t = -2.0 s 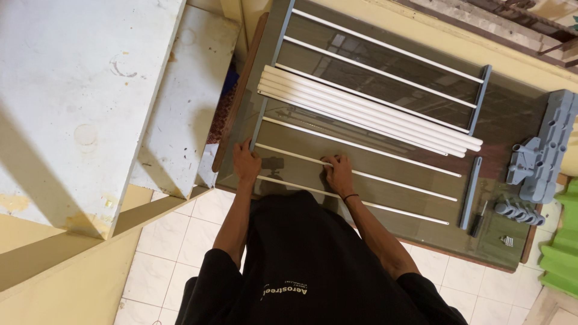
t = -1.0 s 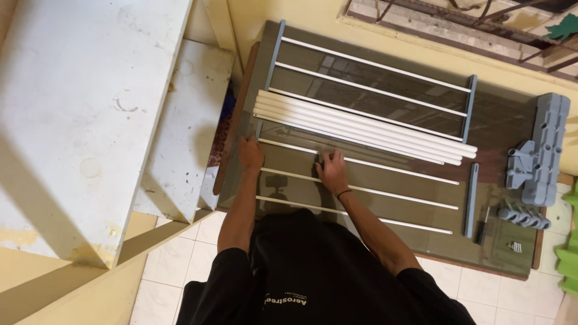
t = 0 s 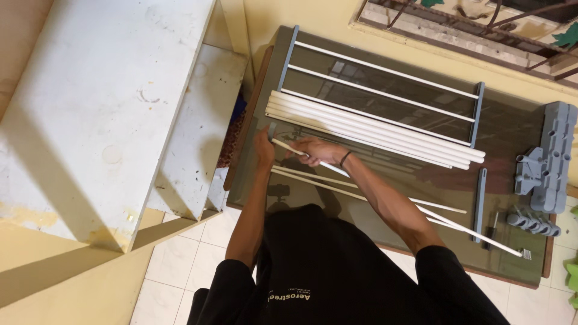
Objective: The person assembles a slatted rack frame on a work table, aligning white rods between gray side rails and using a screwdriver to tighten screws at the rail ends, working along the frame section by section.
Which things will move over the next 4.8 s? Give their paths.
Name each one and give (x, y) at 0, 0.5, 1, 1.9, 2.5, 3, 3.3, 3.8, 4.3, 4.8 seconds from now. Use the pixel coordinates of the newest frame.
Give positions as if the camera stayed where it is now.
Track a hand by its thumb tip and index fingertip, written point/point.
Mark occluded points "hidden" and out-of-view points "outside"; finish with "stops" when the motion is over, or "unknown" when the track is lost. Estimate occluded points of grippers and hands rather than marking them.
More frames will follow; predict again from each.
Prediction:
thin white rod: (396, 198) (392, 191) (394, 211) (423, 189) (435, 171) (419, 185) (422, 170) (419, 184) (427, 171) (424, 188)
gray side rail: (270, 137) (268, 140) (267, 143) (278, 138) (290, 115) (292, 114) (290, 113) (292, 118) stops
left hand: (265, 130)/(274, 127) (263, 135)/(272, 132) (263, 139)/(270, 140) (268, 138)/(279, 153) (282, 110)/(292, 128) (283, 114)/(291, 134) (280, 114)/(287, 135) (283, 117)/(293, 134) (281, 116)/(291, 136) (283, 118)/(290, 141)
right hand: (290, 144)/(288, 159) (286, 152)/(287, 149) (282, 152)/(298, 166) (296, 148)/(317, 161) (304, 128)/(316, 137) (306, 127)/(329, 141) (303, 134)/(317, 136) (308, 129)/(330, 140) (304, 137)/(318, 140) (301, 135)/(319, 151)

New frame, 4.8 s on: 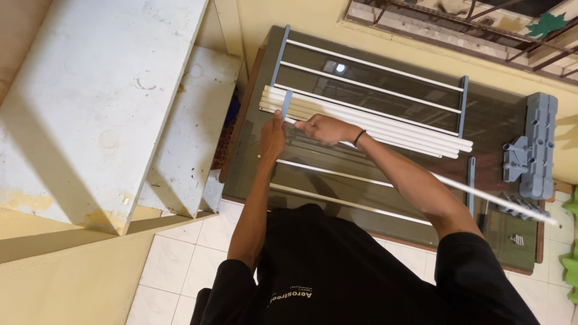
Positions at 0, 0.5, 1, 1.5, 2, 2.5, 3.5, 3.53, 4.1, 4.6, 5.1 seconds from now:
thin white rod: (417, 169) (413, 166) (423, 159) (423, 146) (410, 147) (408, 152) (413, 171) (413, 171) (401, 173) (368, 170) (366, 137)
gray side rail: (284, 112) (282, 111) (281, 114) (279, 113) (277, 114) (273, 115) (262, 138) (263, 138) (255, 158) stops
left hand: (277, 109)/(285, 132) (274, 109)/(284, 131) (274, 112)/(283, 134) (271, 113)/(280, 133) (269, 114)/(280, 132) (266, 116)/(277, 135) (263, 140)/(258, 138) (264, 140)/(258, 138) (277, 141)/(289, 144) (262, 135)/(268, 133) (271, 123)/(272, 124)
right hand: (295, 124)/(314, 139) (298, 119)/(321, 127) (296, 125)/(317, 137) (294, 128)/(306, 130) (293, 131)/(305, 128) (289, 132)/(301, 130) (295, 147)/(305, 153) (294, 147)/(305, 154) (292, 148)/(300, 153) (311, 157)/(318, 153) (358, 146)/(350, 141)

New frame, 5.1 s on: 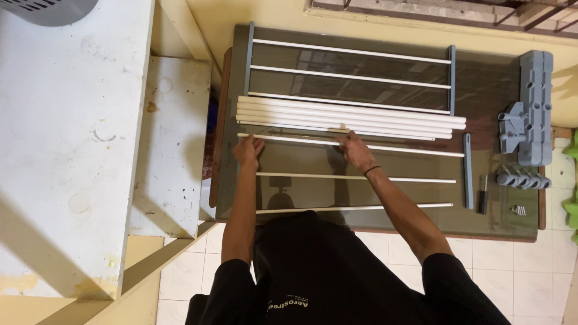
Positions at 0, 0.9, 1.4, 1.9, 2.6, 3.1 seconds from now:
thin white rod: (350, 144) (335, 127) (338, 136) stops
gray side rail: (240, 172) (240, 172) (246, 167) (245, 145) (243, 141) (251, 135)
thin white rod: (352, 178) (352, 178) (352, 179) (367, 162) (376, 154) (373, 199)
left hand: (250, 135)/(252, 135) (253, 141)/(247, 137) (247, 171)/(241, 169) (238, 149)/(251, 156) (234, 142)/(248, 152) (244, 141)/(255, 152)
right hand: (345, 148)/(336, 143) (329, 134)/(326, 129) (290, 181)/(284, 172) (282, 163)/(276, 156) (279, 158)/(274, 147) (268, 156)/(271, 171)

